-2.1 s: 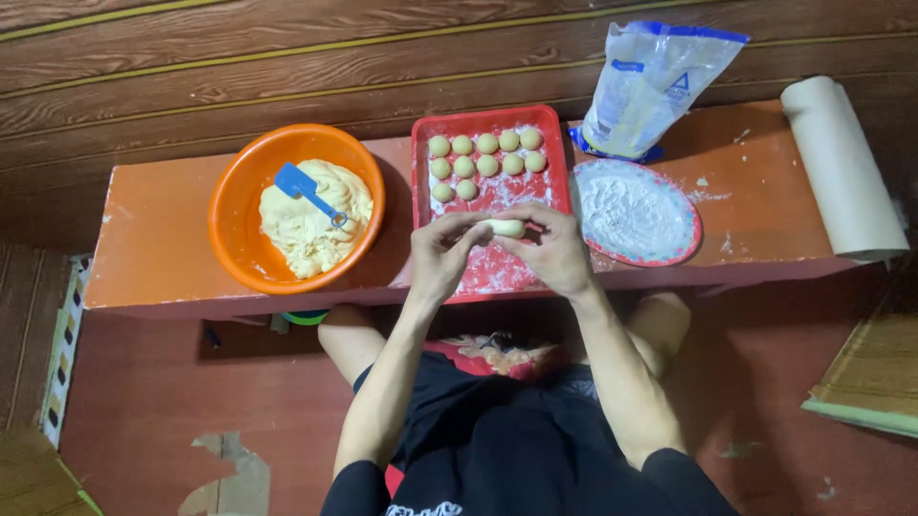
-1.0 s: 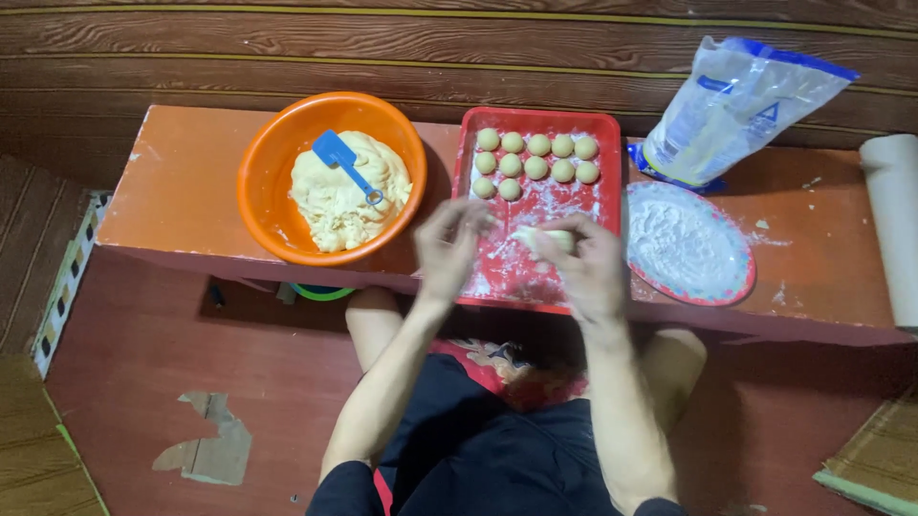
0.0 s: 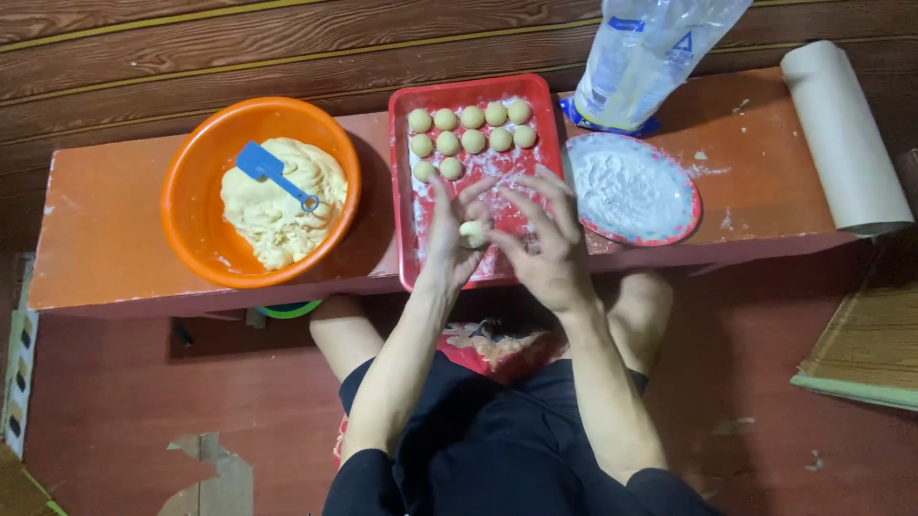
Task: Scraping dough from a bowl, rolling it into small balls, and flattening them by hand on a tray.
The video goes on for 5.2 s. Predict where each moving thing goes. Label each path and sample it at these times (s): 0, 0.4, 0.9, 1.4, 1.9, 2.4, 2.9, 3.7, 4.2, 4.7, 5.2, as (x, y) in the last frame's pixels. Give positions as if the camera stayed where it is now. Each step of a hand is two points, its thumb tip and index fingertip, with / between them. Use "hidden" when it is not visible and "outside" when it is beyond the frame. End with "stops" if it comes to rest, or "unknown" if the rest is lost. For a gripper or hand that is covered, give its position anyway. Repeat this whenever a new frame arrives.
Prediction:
small piece of pale dough: (473, 232) (481, 248) hidden hidden hidden hidden hidden (475, 288) (472, 287) (481, 276) hidden
left hand: (423, 178)/(494, 181) (459, 196)/(482, 172) (401, 255)/(447, 194) (384, 333)/(410, 238) (347, 292)/(394, 210) (342, 262)/(401, 197) (364, 269)/(405, 200) (389, 239)/(451, 189) (428, 238)/(455, 190) (397, 224)/(450, 173) (416, 278)/(435, 205)
right hand: (490, 227)/(498, 190) (515, 191)/(478, 154) (451, 273)/(416, 177) (449, 283)/(433, 183) (435, 310)/(411, 207) (399, 340)/(396, 246) (401, 382)/(369, 269) (472, 307)/(470, 224) (475, 301)/(471, 212) (522, 225)/(507, 192) (475, 276)/(464, 193)

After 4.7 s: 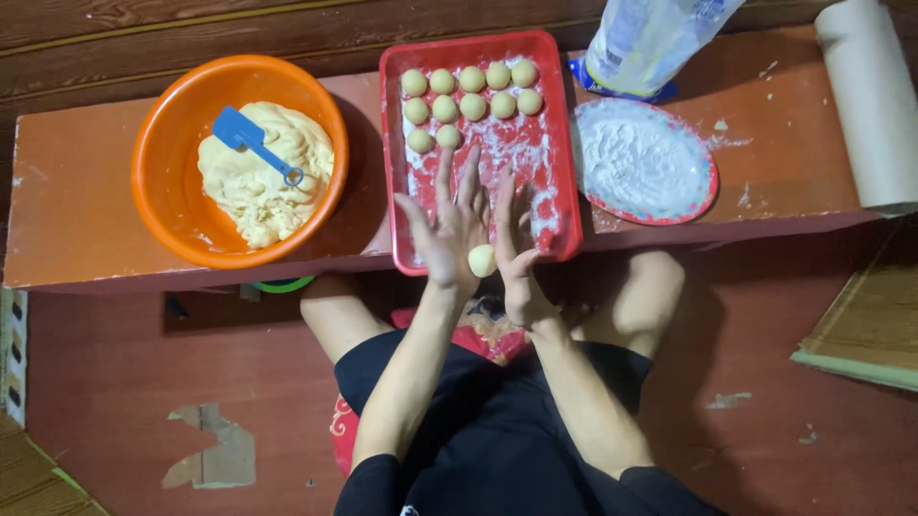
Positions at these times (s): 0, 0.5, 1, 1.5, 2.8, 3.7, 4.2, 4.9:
small piece of pale dough: (482, 259) hidden hidden hidden hidden hidden (469, 303) hidden
left hand: (390, 205)/(448, 146) (410, 265)/(432, 183) (387, 382)/(373, 278) (393, 363)/(380, 280) (365, 254)/(434, 199) (355, 246)/(430, 200) (379, 265)/(462, 209) (454, 249)/(488, 221)
right hand: (526, 203)/(511, 168) (475, 263)/(463, 169) (415, 338)/(410, 217) (410, 347)/(388, 247) (420, 397)/(378, 305) (420, 360)/(391, 266) (430, 336)/(417, 239) (438, 300)/(424, 248)

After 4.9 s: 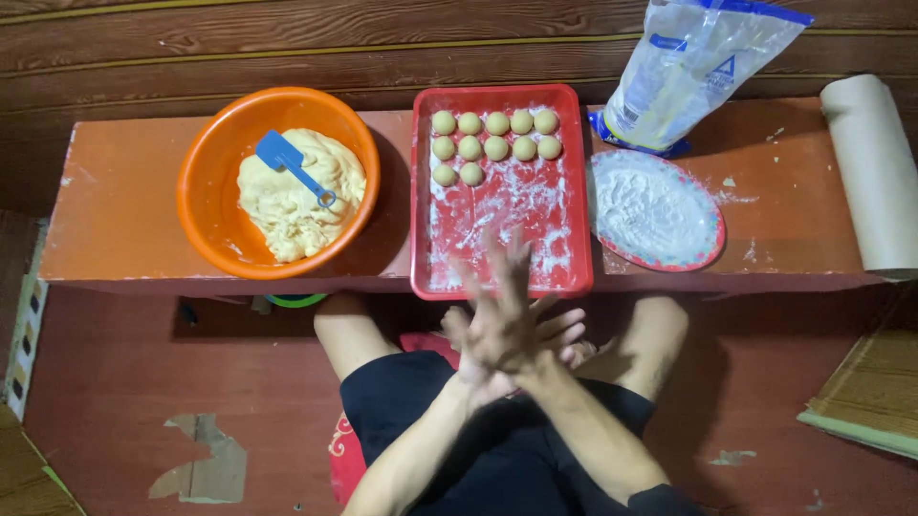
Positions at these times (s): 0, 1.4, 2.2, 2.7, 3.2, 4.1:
left hand: (474, 279)/(506, 256) (497, 276)/(496, 267) (488, 273)/(481, 255) (483, 266)/(483, 250) stops
right hand: (453, 326)/(445, 275) (491, 282)/(490, 249) (482, 280)/(486, 249) (475, 279)/(477, 245) (476, 276)/(472, 247) (482, 279)/(482, 246)

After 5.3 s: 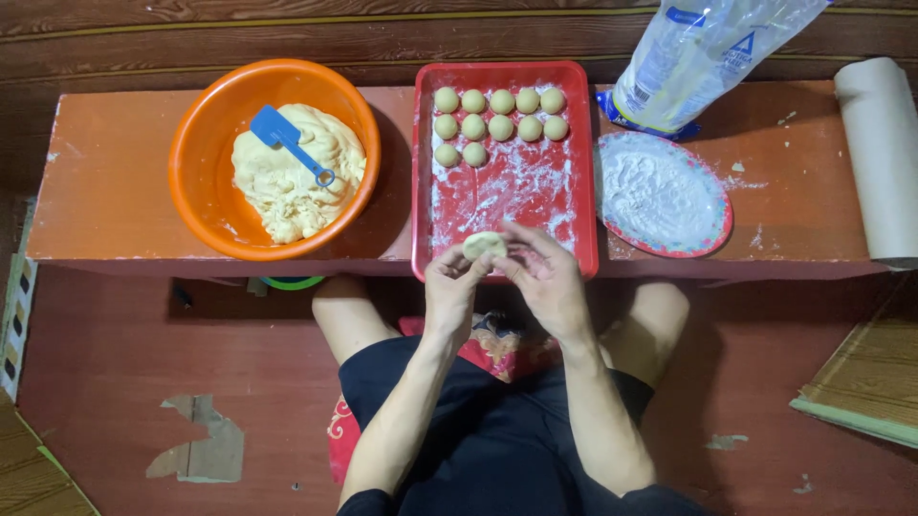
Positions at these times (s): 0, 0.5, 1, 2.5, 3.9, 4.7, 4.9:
right hand: (495, 258)/(500, 225) (484, 267)/(489, 238) (493, 253)/(500, 222) (504, 246)/(516, 215) (503, 247)/(506, 225) (503, 248)/(513, 211) (502, 245)/(496, 230)

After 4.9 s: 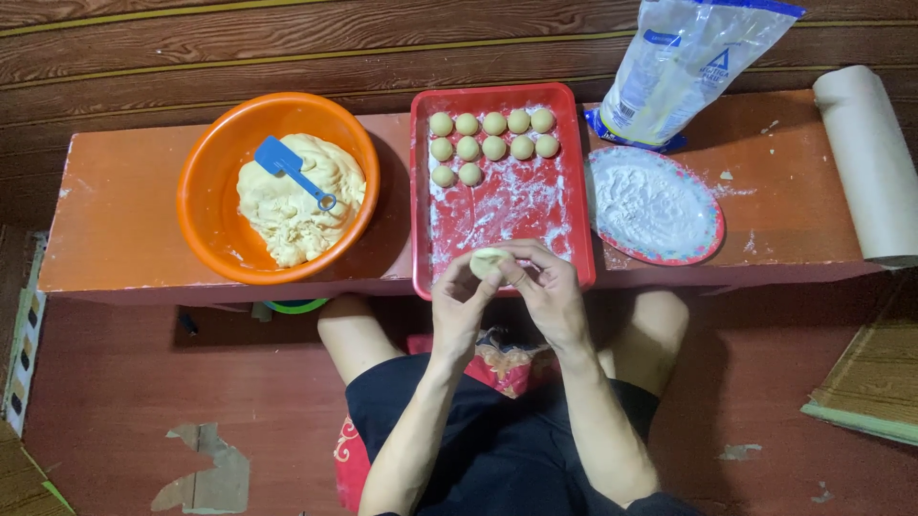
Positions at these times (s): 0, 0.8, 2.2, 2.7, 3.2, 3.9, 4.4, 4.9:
small piece of pale dough: (491, 262) (491, 261) (464, 275) (494, 262) (509, 251) (497, 257) (504, 255) (493, 254)
left hand: (501, 271)/(493, 252) (491, 266)/(495, 269) (395, 251)/(456, 207) (447, 239)/(483, 209) (501, 254)/(495, 237) (510, 260)/(502, 254) (501, 256)/(488, 236) (506, 260)/(497, 247)
right hand: (500, 261)/(494, 246) (497, 269)/(508, 232) (478, 288)/(473, 267) (495, 263)/(508, 246) (514, 251)/(515, 237) (507, 263)/(506, 237) (509, 261)/(509, 243) (506, 265)/(514, 228)

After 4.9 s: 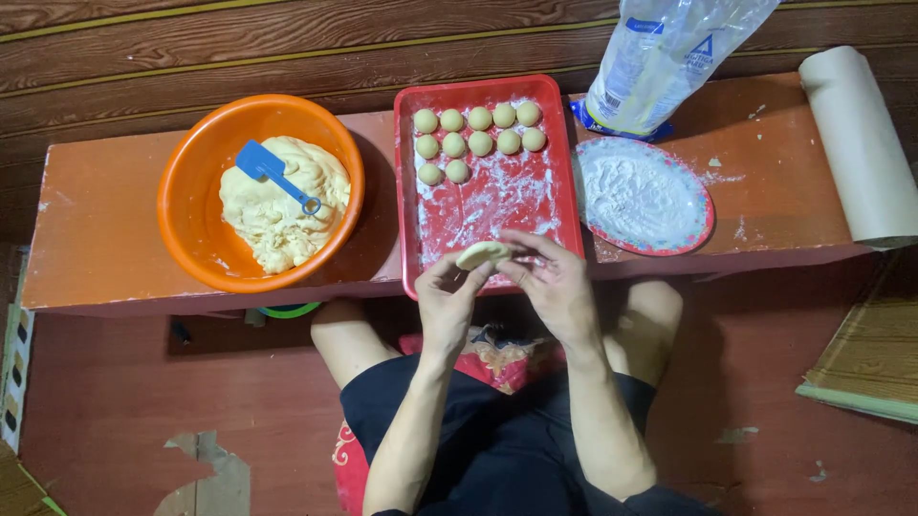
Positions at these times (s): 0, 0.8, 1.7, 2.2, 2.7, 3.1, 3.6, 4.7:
small piece of pale dough: (483, 255) (548, 232) (493, 220) (487, 212) (496, 223) (497, 227) (500, 224) (496, 216)
left hand: (496, 261)/(487, 248) (490, 285)/(483, 257) (475, 286)/(464, 266) (475, 288)/(468, 270) (506, 273)/(505, 222) (512, 289)/(510, 216) (509, 289)/(515, 216) (464, 254)/(444, 201)
right hand: (496, 266)/(504, 229) (564, 224)/(571, 208) (470, 255)/(480, 223) (468, 256)/(481, 224) (533, 231)/(526, 200) (557, 243)/(549, 205) (553, 244)/(549, 208) (491, 249)/(502, 217)

